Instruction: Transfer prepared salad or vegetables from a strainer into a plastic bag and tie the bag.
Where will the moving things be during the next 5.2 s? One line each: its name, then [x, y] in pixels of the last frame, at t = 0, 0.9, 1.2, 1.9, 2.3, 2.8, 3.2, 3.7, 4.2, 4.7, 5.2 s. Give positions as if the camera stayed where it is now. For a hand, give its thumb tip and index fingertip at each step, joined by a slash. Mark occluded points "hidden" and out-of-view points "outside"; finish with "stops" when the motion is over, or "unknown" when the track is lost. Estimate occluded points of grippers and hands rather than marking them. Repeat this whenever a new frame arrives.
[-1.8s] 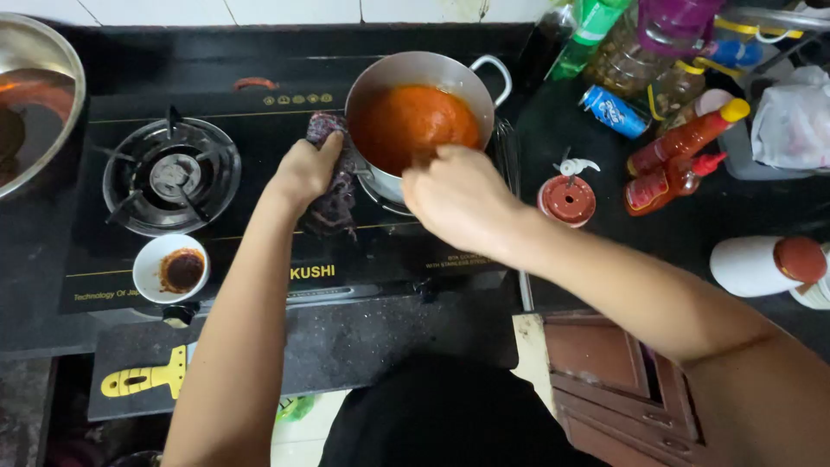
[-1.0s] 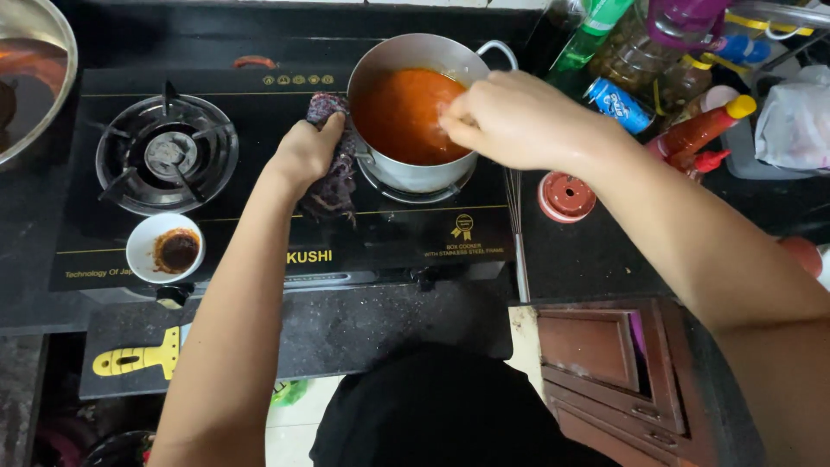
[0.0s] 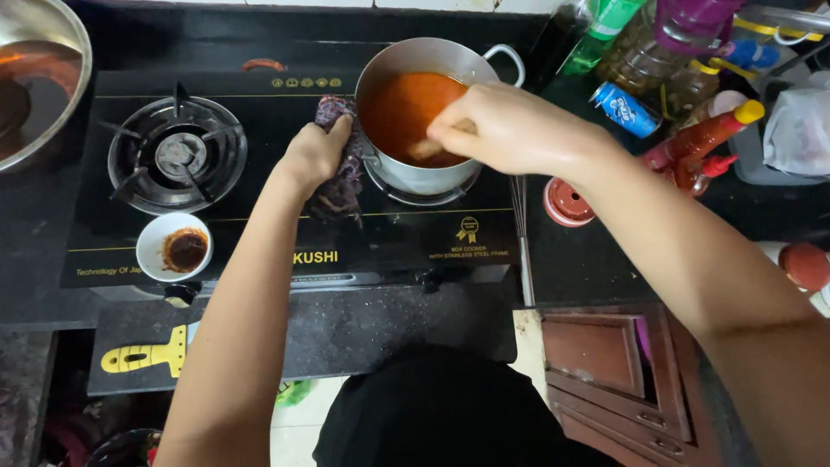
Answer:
pair of wooden chopsticks: [429, 147] [409, 138] [402, 135] [458, 104] [438, 147] [448, 134] [447, 127] [453, 110] [458, 95] [437, 102] [399, 135]
left hand: [349, 118]/[334, 145] [349, 120]/[331, 144] [346, 120]/[327, 145] [343, 124]/[329, 154] [342, 121]/[322, 149] [342, 124]/[324, 151] [335, 123]/[319, 148] [335, 126]/[314, 151] [331, 126]/[316, 154] [332, 122]/[319, 152] [338, 121]/[323, 151]
right hand: [435, 136]/[440, 148] [412, 125]/[451, 137] [407, 127]/[423, 139] [465, 109]/[493, 125] [448, 141]/[446, 150] [462, 125]/[475, 143] [448, 131]/[484, 151] [447, 123]/[475, 138] [463, 100]/[486, 117] [444, 91]/[449, 95] [405, 129]/[414, 140]

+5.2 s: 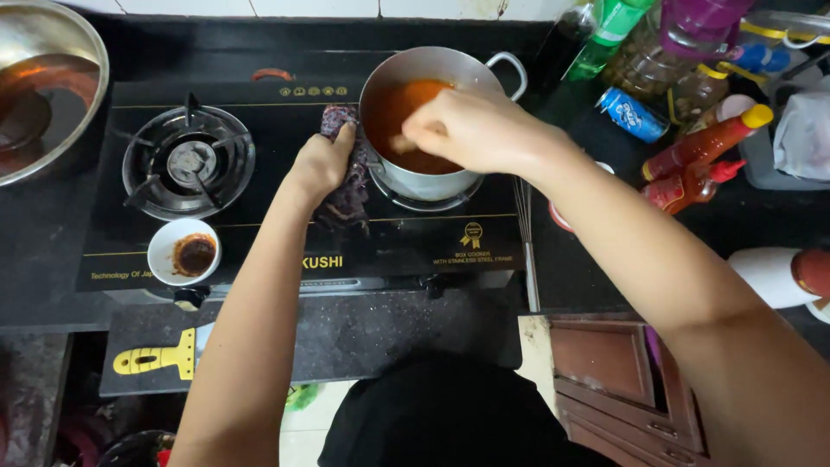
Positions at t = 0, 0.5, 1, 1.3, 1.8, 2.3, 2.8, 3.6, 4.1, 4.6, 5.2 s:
dark purple patterned cloth: [348, 173] [351, 171] [357, 168] [358, 168] [358, 171] [358, 168] [340, 175] [357, 187] [363, 184] [367, 326] [320, 313]
pair of wooden chopsticks: [407, 141] [447, 138] [455, 131] [453, 134] [432, 125] [442, 132] [442, 103] [442, 103] [442, 103] [442, 103] [479, 121]
black stove knob: [434, 285] [434, 285] [434, 285] [434, 285] [434, 285] [434, 285] [434, 285] [454, 225] [444, 225] [288, 386] [288, 386]
left hand: [351, 125]/[337, 153] [351, 122]/[339, 149] [355, 127]/[346, 153] [355, 127]/[345, 150] [355, 128]/[344, 153] [355, 125]/[340, 151] [353, 180]/[316, 181] [365, 197]/[330, 182] [369, 197]/[336, 176] [364, 302]/[370, 298] [306, 284]/[327, 276]
right hand: [414, 135]/[423, 147] [434, 156]/[450, 175] [447, 157]/[460, 169] [434, 161]/[458, 176] [431, 140]/[449, 168] [429, 161]/[448, 179] [484, 227]/[491, 221] [466, 225]/[450, 237] [456, 217]/[454, 234] [373, 328]/[380, 327] [432, 178]/[425, 142]

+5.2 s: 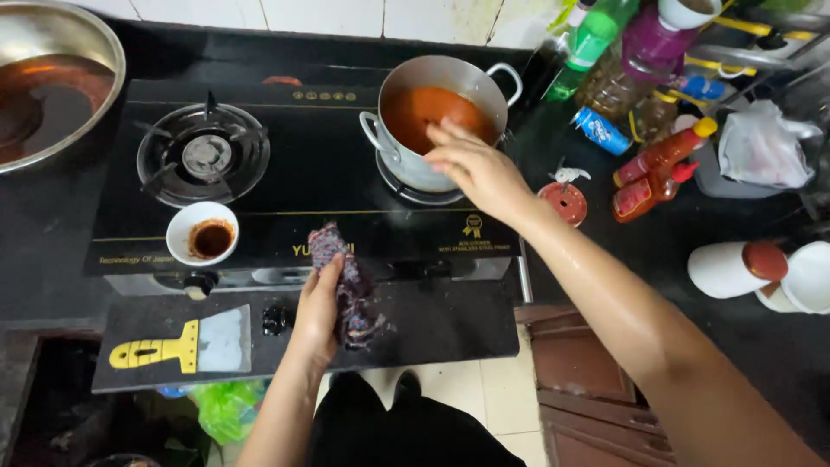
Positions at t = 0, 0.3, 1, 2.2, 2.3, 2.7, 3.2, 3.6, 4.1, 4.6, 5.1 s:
dark purple patterned cloth: [345, 285] [320, 279] [309, 251] [299, 206] [305, 199] [329, 199] stops
pair of wooden chopsticks: [468, 130] [481, 136] [441, 164] [450, 152] [468, 151] [432, 179] [429, 160] [402, 150] [410, 151] [436, 159] [428, 164]
left hand: [336, 258]/[348, 256] [312, 251]/[320, 253] [304, 226]/[310, 225] [297, 182]/[278, 158] [303, 167]/[278, 152] [339, 161]/[304, 153] stops
right hand: [440, 167]/[434, 140] [481, 119]/[471, 108] [441, 150]/[425, 136] [441, 143]/[427, 136] [455, 140]/[440, 130] [419, 179]/[410, 177] [421, 166]/[404, 172] [396, 160]/[382, 165] [407, 159]/[385, 164] [433, 163]/[414, 169] [434, 166]/[414, 173]

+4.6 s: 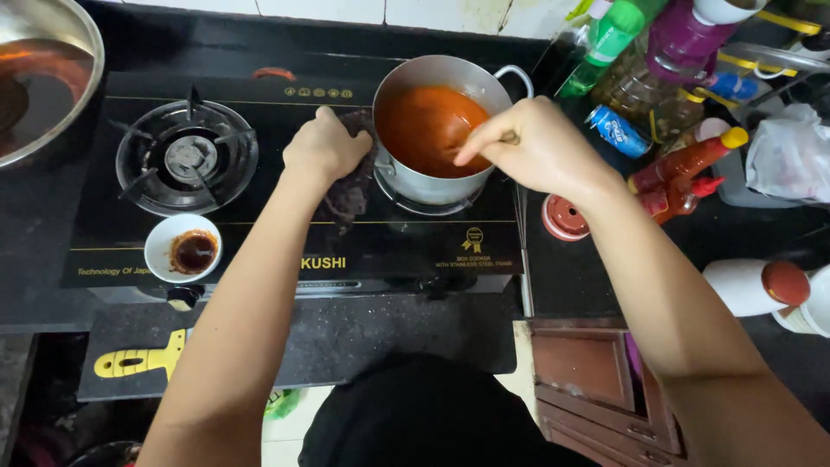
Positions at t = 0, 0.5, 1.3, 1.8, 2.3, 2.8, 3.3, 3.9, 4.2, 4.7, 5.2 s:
pair of wooden chopsticks: [477, 145] [467, 151] [448, 132] [470, 156] [469, 125] [453, 114] [455, 114] [466, 129] [471, 147] [464, 106] [533, 171]
right hand: [481, 148]/[460, 154] [480, 152]/[459, 158] [468, 138]/[445, 146] [477, 152]/[451, 156] [484, 109]/[460, 113] [460, 116]/[442, 119] [443, 129]/[425, 135] [456, 136]/[435, 143] [469, 141]/[444, 148] [459, 99]/[449, 94] [581, 173]/[575, 163]

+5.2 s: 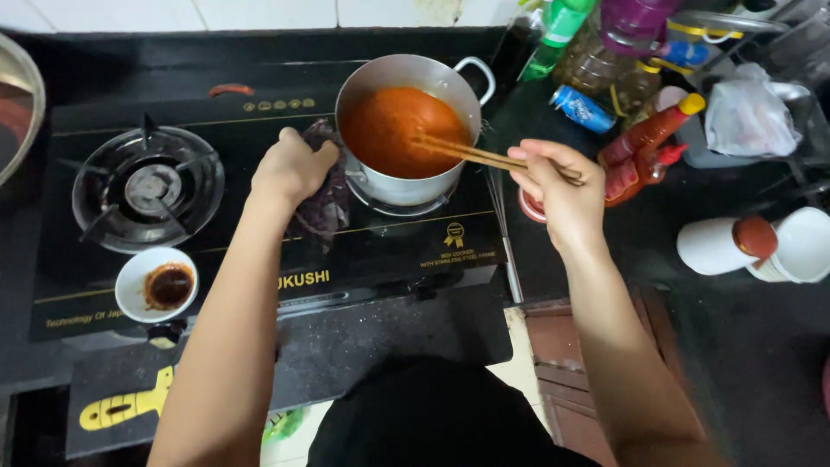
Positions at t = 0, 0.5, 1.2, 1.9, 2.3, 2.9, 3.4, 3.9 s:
dark purple patterned cloth: [323, 189] [329, 189] [338, 182] [518, 351] outside [685, 422] [658, 275] [645, 223]
pair of wooden chopsticks: [490, 157] [500, 145] [464, 164] [735, 283] outside hidden hidden hidden
left hand: [334, 146]/[292, 145] [333, 143]/[292, 149] [327, 145]/[299, 157] [505, 302]/[533, 318] [736, 424]/[759, 466] [689, 373]/[713, 405] [638, 239]/[670, 251] [620, 199]/[647, 209]
right hand: [536, 152]/[529, 143] [524, 141]/[513, 136] [468, 189]/[459, 171] [786, 362]/[770, 338] outside outside outside [817, 33]/[819, 24]

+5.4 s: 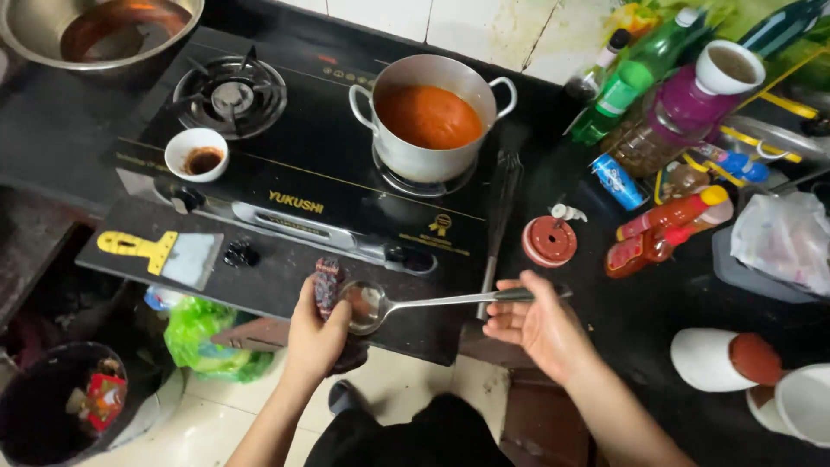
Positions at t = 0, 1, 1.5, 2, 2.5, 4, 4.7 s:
dark purple patterned cloth: [332, 298] [294, 88] [302, 105] [301, 103] [301, 103] [290, 105] [289, 101]
metal ladle with dark handle: [454, 300] [352, 49] [367, 86] [327, 61] [351, 90] [347, 75] [352, 65]
left hand: [345, 302]/[341, 281] [308, 51]/[294, 66] [311, 67]/[304, 85] [310, 64]/[306, 80] [309, 63]/[305, 81] [304, 64]/[299, 87] [303, 62]/[298, 87]
right hand: [531, 278]/[499, 288] [376, 82]/[363, 70] [381, 59]/[385, 73] [324, 72]/[330, 67] [359, 75]/[358, 84] [346, 61]/[351, 73] [355, 49]/[358, 57]

